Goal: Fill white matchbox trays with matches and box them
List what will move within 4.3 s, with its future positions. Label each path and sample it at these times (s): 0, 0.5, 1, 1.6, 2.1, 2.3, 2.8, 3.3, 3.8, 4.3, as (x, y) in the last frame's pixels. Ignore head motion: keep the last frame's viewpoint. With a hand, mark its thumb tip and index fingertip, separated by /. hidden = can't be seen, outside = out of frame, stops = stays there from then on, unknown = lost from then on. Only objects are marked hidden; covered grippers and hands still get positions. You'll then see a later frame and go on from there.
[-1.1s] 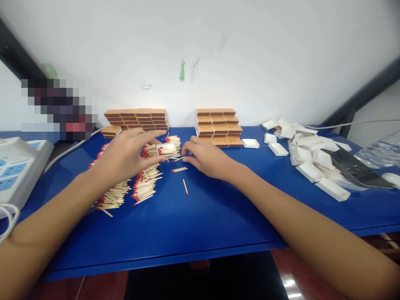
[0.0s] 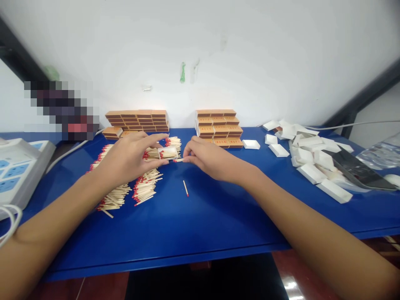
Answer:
white matchbox tray: (168, 152) (175, 159) (176, 160) (172, 154) (164, 144) (164, 142) (164, 142) (163, 143) (163, 144) (165, 146)
single red-tipped match: (186, 187) (186, 187) (186, 187) (186, 187) (182, 186) (175, 177) stops
small bunch of matches: (179, 160) (175, 153) (175, 154) hidden hidden hidden hidden hidden hidden hidden
single red-tipped match: hidden hidden hidden hidden hidden hidden hidden hidden (175, 161) (177, 172)
left hand: (169, 160)/(169, 136) (173, 167)/(175, 142) (175, 167)/(177, 142) (174, 164)/(175, 139) (164, 151)/(162, 128) (163, 150)/(162, 127) (163, 150)/(161, 127) (164, 150)/(163, 128) (164, 151)/(163, 129) (166, 154)/(166, 130)
right hand: (185, 159)/(187, 163) (183, 155)/(185, 157) (182, 157)/(183, 160) (182, 158)/(183, 160) (187, 184)/(189, 186) (180, 174)/(185, 175) (179, 157)/(178, 158) (178, 157)/(180, 159) (182, 157)/(185, 158) (183, 167)/(184, 171)

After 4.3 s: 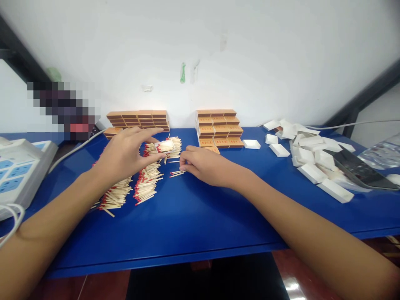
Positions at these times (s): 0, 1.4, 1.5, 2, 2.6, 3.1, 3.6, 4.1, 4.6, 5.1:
white matchbox tray: (166, 146) (167, 149) (167, 148) (169, 151) (175, 159) (164, 145) stops
single red-tipped match: (177, 175) (177, 174) (177, 173) (176, 160) hidden hidden hidden hidden hidden hidden
single red-tipped match: (177, 172) (177, 170) (177, 172) (176, 159) hidden hidden hidden hidden hidden hidden
left hand: (166, 154)/(166, 130) (169, 157)/(166, 132) (170, 156)/(166, 132) (170, 159)/(169, 135) (175, 166)/(177, 141) (164, 151)/(163, 129) stops
right hand: (183, 167)/(184, 171) (182, 171)/(181, 169) (182, 170)/(180, 171) (184, 157)/(184, 160) (180, 155)/(180, 156) (177, 160)/(175, 158) (177, 159)/(175, 159) (178, 159)/(176, 158) (183, 151)/(184, 154) (183, 152)/(184, 154)

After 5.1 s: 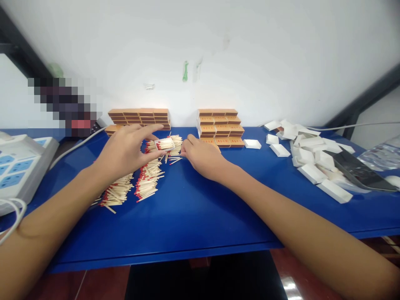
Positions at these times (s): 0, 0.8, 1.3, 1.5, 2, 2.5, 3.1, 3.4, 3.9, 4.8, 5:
white matchbox tray: (165, 143) (165, 144) (165, 144) (165, 145) (165, 145) (166, 145) (167, 146) (170, 149) (177, 157) (166, 142) (166, 142)
small bunch of matches: (176, 161) (178, 166) (178, 165) (179, 166) (178, 165) (179, 164) (179, 162) (182, 149) (178, 152) hidden hidden
left hand: (166, 151)/(165, 127) (165, 151)/(166, 127) (166, 152)/(164, 128) (166, 153)/(166, 128) (166, 152)/(166, 128) (167, 153)/(167, 128) (168, 154)/(168, 129) (171, 158)/(170, 132) (177, 166)/(179, 141) (167, 148)/(166, 125) (167, 150)/(166, 127)
right hand: (184, 151)/(185, 153) (181, 157)/(180, 155) (183, 157)/(183, 159) (183, 159)/(183, 157) (183, 163)/(183, 160) (184, 163)/(183, 162) (187, 159)/(186, 161) (188, 146)/(189, 148) (183, 151)/(184, 153) (185, 151)/(184, 153) (180, 159)/(176, 157)

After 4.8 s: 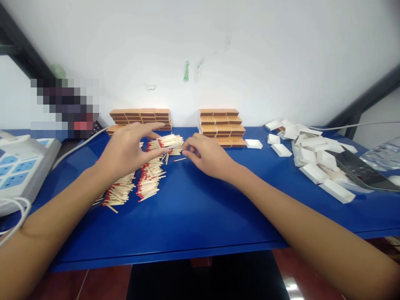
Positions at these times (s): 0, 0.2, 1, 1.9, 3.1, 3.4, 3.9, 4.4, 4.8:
white matchbox tray: (168, 142) (167, 142) (168, 144) (179, 159) (166, 142) (167, 144) stops
small bunch of matches: hidden hidden hidden hidden (177, 158) (177, 158) (179, 165) (178, 166) (177, 160)
left hand: (169, 148)/(167, 125) (169, 150)/(167, 127) (170, 151)/(169, 128) (177, 167)/(179, 142) (168, 150)/(166, 126) stops
right hand: (186, 151)/(185, 153) (181, 159)/(177, 157) (183, 159)/(184, 160) (182, 156)/(184, 158) (183, 157)/(182, 156) (181, 156)/(181, 158) (180, 158)/(187, 167) (181, 165)/(184, 165) (181, 158)/(184, 159)

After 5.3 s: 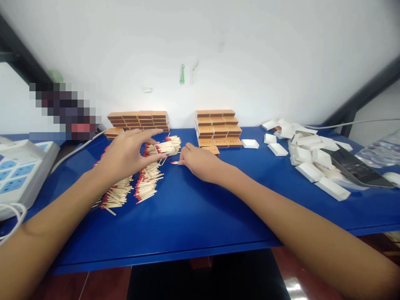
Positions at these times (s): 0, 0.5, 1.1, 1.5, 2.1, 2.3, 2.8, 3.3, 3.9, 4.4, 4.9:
white matchbox tray: (165, 148) (174, 159) (177, 162) (177, 161) (177, 162) (177, 163) (177, 162) (176, 162) (176, 162) (178, 163) (180, 166)
small bunch of matches: (176, 163) (175, 153) (176, 156) hidden hidden hidden hidden hidden hidden hidden hidden
left hand: (168, 154)/(165, 131) (175, 166)/(174, 141) (178, 170)/(176, 144) (177, 171)/(176, 144) (176, 172)/(177, 145) (176, 172)/(178, 145) (176, 171)/(177, 144) (177, 171)/(176, 144) (178, 171)/(177, 143) stops
right hand: (179, 161)/(184, 161) (182, 151)/(184, 153) (180, 152)/(182, 156) (186, 162)/(188, 162) (185, 157)/(188, 161) (183, 162)/(185, 166) (186, 156)/(190, 159) (182, 159)/(183, 162) (180, 163)/(183, 165) (183, 163)/(187, 163) (181, 163)/(184, 160)

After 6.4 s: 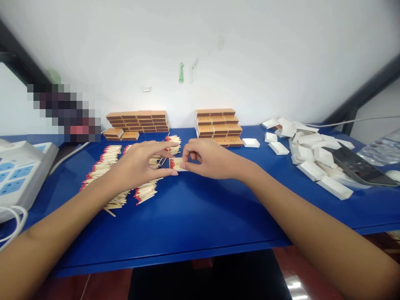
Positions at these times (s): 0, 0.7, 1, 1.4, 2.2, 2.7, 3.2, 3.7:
white matchbox tray: (178, 165) (160, 145) (161, 144) (165, 149) (175, 160) (175, 159) (167, 150) (167, 150)
small bunch of matches: hidden (172, 154) (175, 157) (184, 155) (177, 153) (175, 153) hidden hidden
left hand: (178, 175)/(179, 145) (161, 150)/(158, 128) (160, 151)/(157, 128) (166, 155)/(164, 132) (175, 169)/(174, 139) (174, 167)/(173, 139) (168, 156)/(164, 131) (169, 156)/(164, 132)
right hand: (184, 165)/(188, 165) (177, 155)/(175, 154) (180, 159)/(182, 159) (190, 155)/(193, 158) (184, 156)/(186, 159) (183, 152)/(183, 156) (185, 162)/(187, 163) (187, 158)/(191, 161)

